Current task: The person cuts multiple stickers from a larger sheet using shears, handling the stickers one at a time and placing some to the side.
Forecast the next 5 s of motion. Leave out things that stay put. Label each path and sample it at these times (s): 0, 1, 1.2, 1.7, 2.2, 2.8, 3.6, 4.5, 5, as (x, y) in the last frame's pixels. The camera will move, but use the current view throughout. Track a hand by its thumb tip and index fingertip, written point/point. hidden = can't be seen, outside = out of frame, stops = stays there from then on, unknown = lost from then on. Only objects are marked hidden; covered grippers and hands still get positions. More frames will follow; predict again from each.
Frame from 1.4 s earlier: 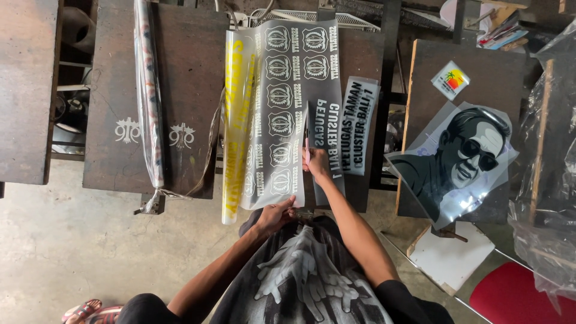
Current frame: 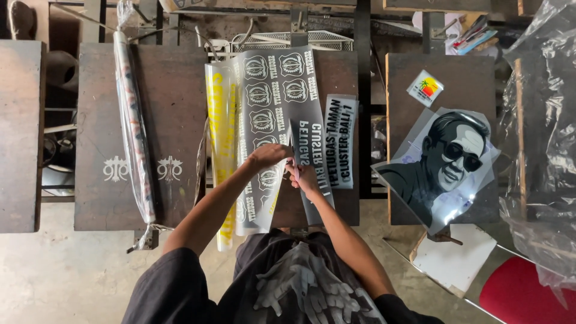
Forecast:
pink-handled scissors: (294, 162) (291, 157) (291, 157) (292, 154) (301, 158) (363, 116) (348, 110) (342, 108) (337, 109)
left hand: (283, 158)/(288, 160) (286, 155)/(298, 151) (285, 153)/(297, 148) (284, 151)/(297, 145) (281, 156)/(287, 154) (297, 143)/(294, 148) (298, 148)/(296, 149) stops
right hand: (280, 162)/(292, 172) (281, 158)/(286, 168) (281, 156)/(286, 167) (281, 155)/(287, 165) (295, 160)/(305, 173) (360, 128)/(375, 129) (349, 120)/(358, 121) (345, 119)/(353, 119) (338, 120)/(349, 119)

